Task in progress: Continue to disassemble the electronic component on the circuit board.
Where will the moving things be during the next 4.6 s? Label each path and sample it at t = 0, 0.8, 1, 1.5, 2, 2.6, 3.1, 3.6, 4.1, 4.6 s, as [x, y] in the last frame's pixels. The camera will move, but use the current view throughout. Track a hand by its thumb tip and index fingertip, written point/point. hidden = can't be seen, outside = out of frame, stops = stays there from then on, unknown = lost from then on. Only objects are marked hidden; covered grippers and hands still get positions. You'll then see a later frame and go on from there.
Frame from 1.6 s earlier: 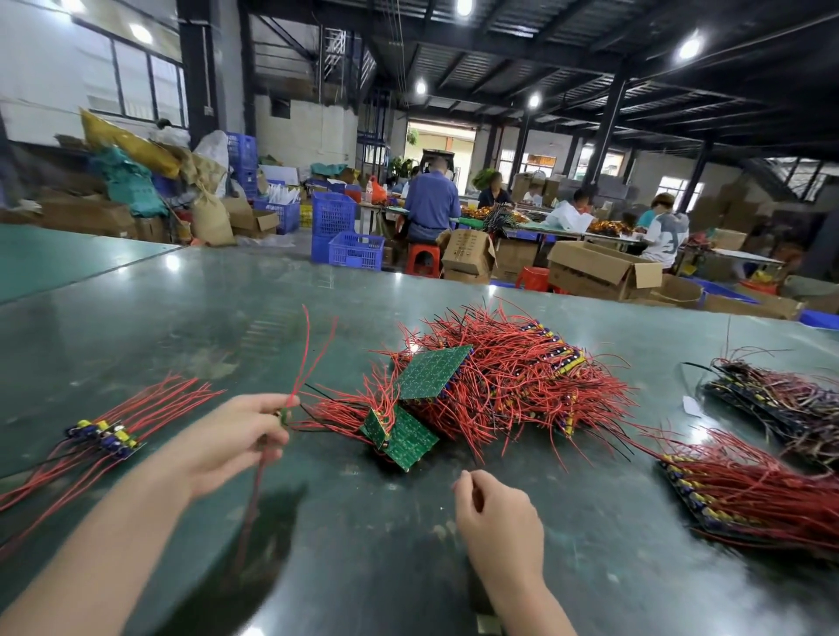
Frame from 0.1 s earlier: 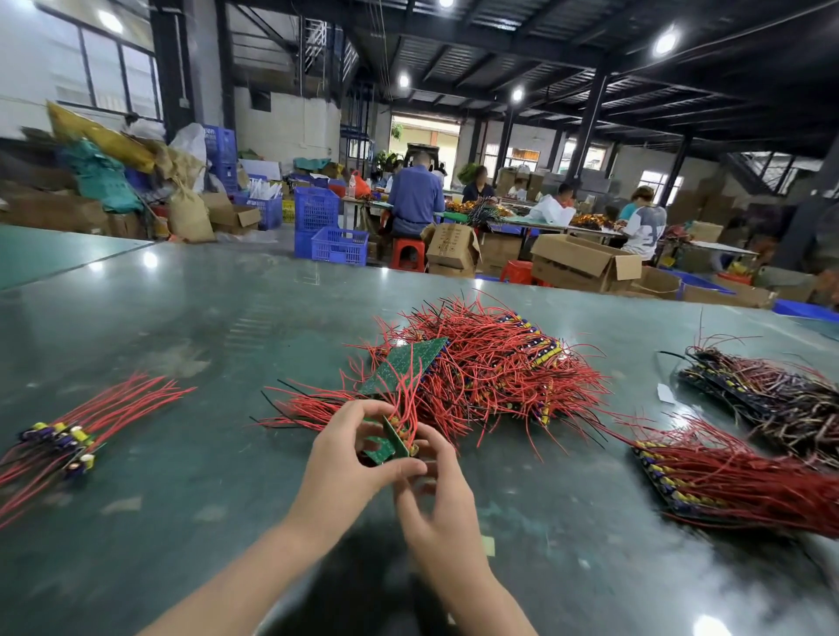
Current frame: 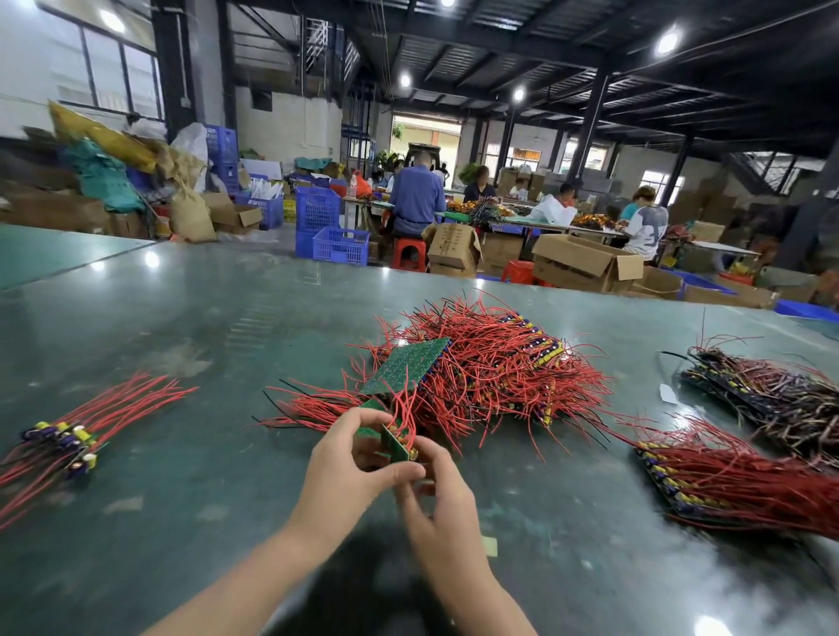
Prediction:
green circuit board strip with red wires: [397, 443] [388, 463] [384, 469] [382, 470] [351, 454] [342, 443] hidden hidden hidden [335, 466]
small driver module with red wires: hidden hidden hidden hidden [395, 462] [403, 466] [402, 473] [394, 478] [404, 481] [398, 497]
left hand: [424, 475]/[395, 424] [387, 476]/[367, 455] [389, 480]/[377, 456] [386, 479]/[375, 466] [371, 461]/[355, 447] [343, 445]/[352, 416] [393, 479]/[390, 458] [386, 489]/[392, 482] [387, 495]/[393, 484] [397, 486]/[402, 489]
right hand: [393, 477]/[401, 438] [403, 473]/[391, 459] [399, 478]/[385, 473] [395, 478]/[386, 467] [391, 476]/[386, 443] [406, 481]/[396, 454] [403, 488]/[399, 469] [392, 478]/[390, 469] [414, 469]/[404, 461] [402, 478]/[393, 456]

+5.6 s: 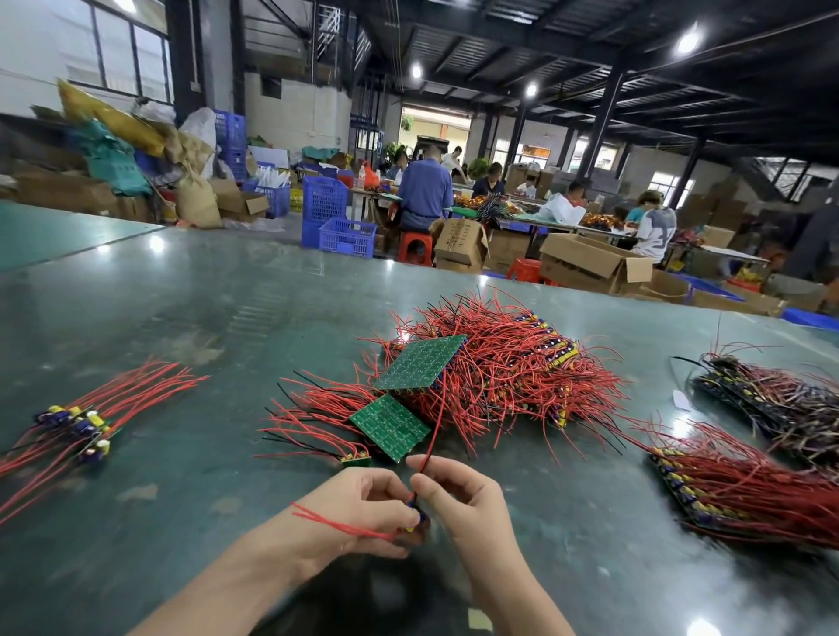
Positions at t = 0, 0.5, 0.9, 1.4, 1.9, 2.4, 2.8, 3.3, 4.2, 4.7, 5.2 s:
small driver module with red wires: [416, 519] [408, 531] [416, 524] [400, 537] [412, 522] [406, 539] [400, 549] [412, 555] [408, 554] [418, 567] [390, 463]
left hand: [426, 527]/[411, 512] [422, 507]/[413, 506] [432, 507]/[420, 508] [407, 511]/[404, 515] [424, 501]/[416, 504] [416, 518]/[408, 519] [404, 533]/[402, 536] [425, 537]/[417, 536] [416, 532]/[413, 534] [439, 551]/[428, 549] [396, 442]/[381, 445]
right hand: [409, 480]/[402, 468] [420, 470]/[415, 465] [430, 466]/[426, 464] [414, 478]/[412, 472] [421, 475]/[416, 476] [428, 469]/[420, 472] [446, 458]/[437, 459] [447, 453]/[437, 452] [471, 449]/[465, 456] [504, 444]/[500, 440] [464, 449]/[476, 421]

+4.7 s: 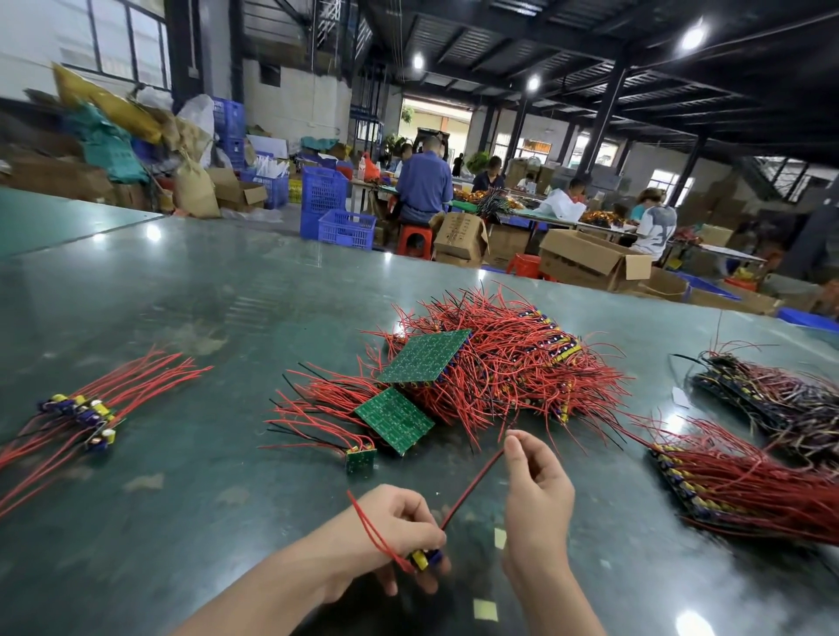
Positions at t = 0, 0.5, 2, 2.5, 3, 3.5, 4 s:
small driver module with red wires: [425, 557] [398, 455] [434, 494] [420, 487] [423, 496] [393, 491] [400, 495]
left hand: [447, 542]/[435, 540] [405, 434]/[389, 438] [437, 508]/[430, 500] [420, 500]/[419, 492] [433, 474]/[428, 506] [430, 479]/[428, 506] [433, 482]/[429, 513]
right hand: [510, 438]/[506, 434] [471, 443]/[483, 414] [434, 458]/[430, 474] [441, 451]/[436, 453] [446, 456]/[439, 470] [479, 440]/[459, 439] [464, 438]/[449, 440]

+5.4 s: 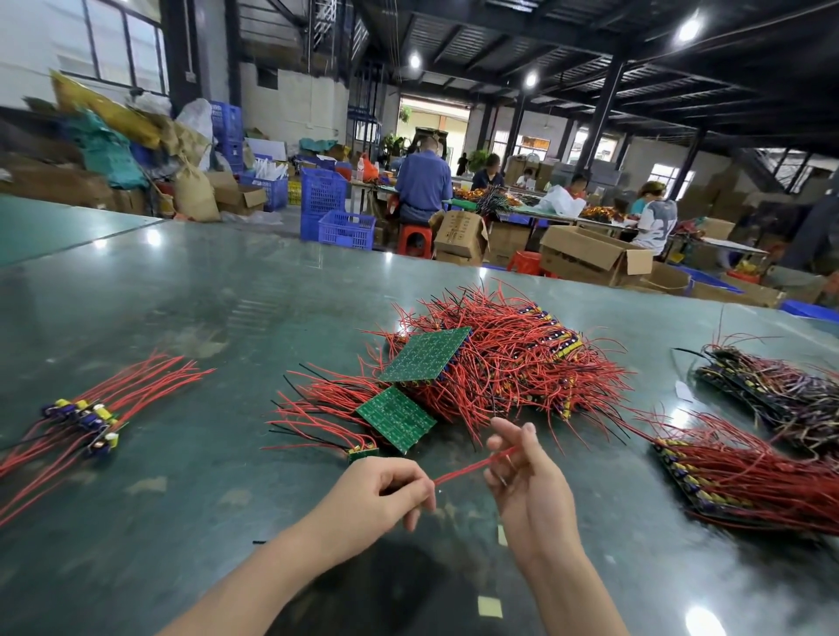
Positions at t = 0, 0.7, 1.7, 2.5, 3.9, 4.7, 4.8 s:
green circuit board strip with red wires: [363, 454] [363, 454] [363, 454] [363, 454] [421, 451] stops
small driver module with red wires: hidden [435, 469] [376, 414] hidden [116, 447] stops
left hand: [430, 483]/[436, 512] [426, 488]/[433, 478] [373, 430]/[366, 436] [222, 435]/[199, 396] [415, 459]/[411, 414] [410, 468]/[411, 447] [413, 467]/[413, 444]
right hand: [521, 423]/[484, 423] [447, 450]/[440, 450] [469, 448]/[443, 451] [437, 472]/[421, 461] [426, 463]/[419, 443] stops

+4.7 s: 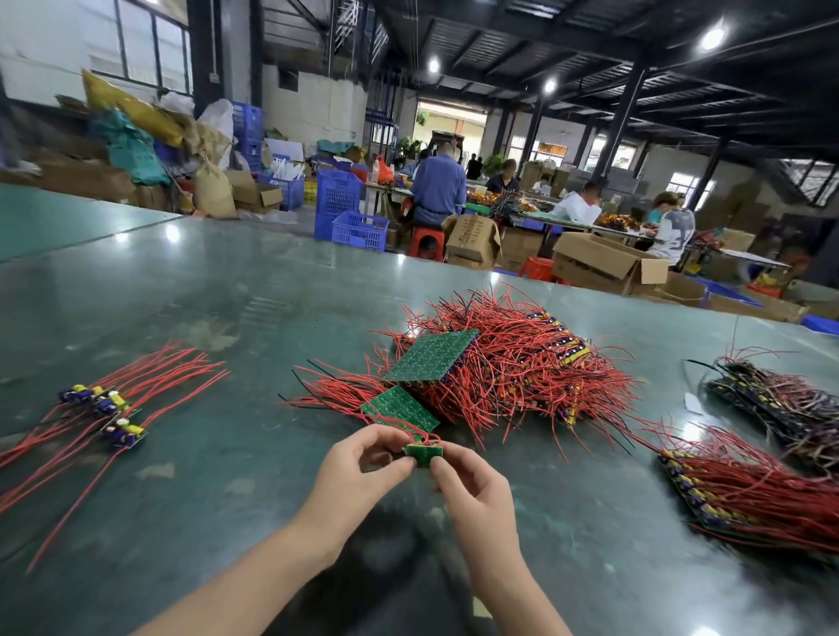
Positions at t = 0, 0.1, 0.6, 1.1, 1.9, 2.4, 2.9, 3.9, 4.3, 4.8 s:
small driver module with red wires: hidden hidden hidden hidden [469, 441] [417, 447] [419, 464] [432, 483] [418, 479] [412, 488]
left hand: [411, 466]/[413, 445] [414, 465]/[414, 443] [413, 466]/[415, 447] [410, 464]/[410, 448] [401, 446]/[394, 443] [402, 456]/[410, 449] [415, 474]/[419, 468] [448, 505]/[446, 486] [425, 454]/[437, 473] [429, 468]/[439, 484]
right hand: [431, 464]/[421, 447] [427, 464]/[420, 448] [423, 466]/[417, 449] [420, 466]/[420, 450] [459, 451]/[454, 437] [413, 471]/[423, 430] [422, 465]/[417, 453] [440, 459]/[429, 451] [436, 451]/[425, 449] [437, 454]/[426, 456]

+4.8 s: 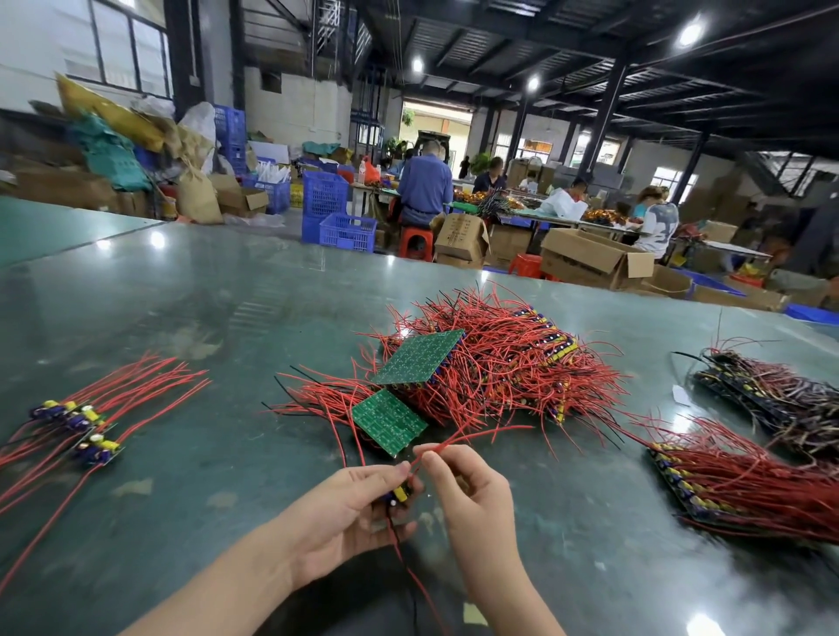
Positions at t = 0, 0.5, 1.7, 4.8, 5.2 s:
small driver module with red wires: [397, 494] [401, 505] [371, 534] [328, 423] [344, 439]
left hand: [413, 473]/[425, 489] [419, 483]/[430, 492] [414, 497]/[413, 515] [322, 397]/[329, 395] [348, 406]/[351, 407]
right hand: [423, 458]/[411, 461] [426, 459]/[418, 470] [425, 454]/[422, 466] [354, 363]/[340, 362] [335, 455]/[361, 456]

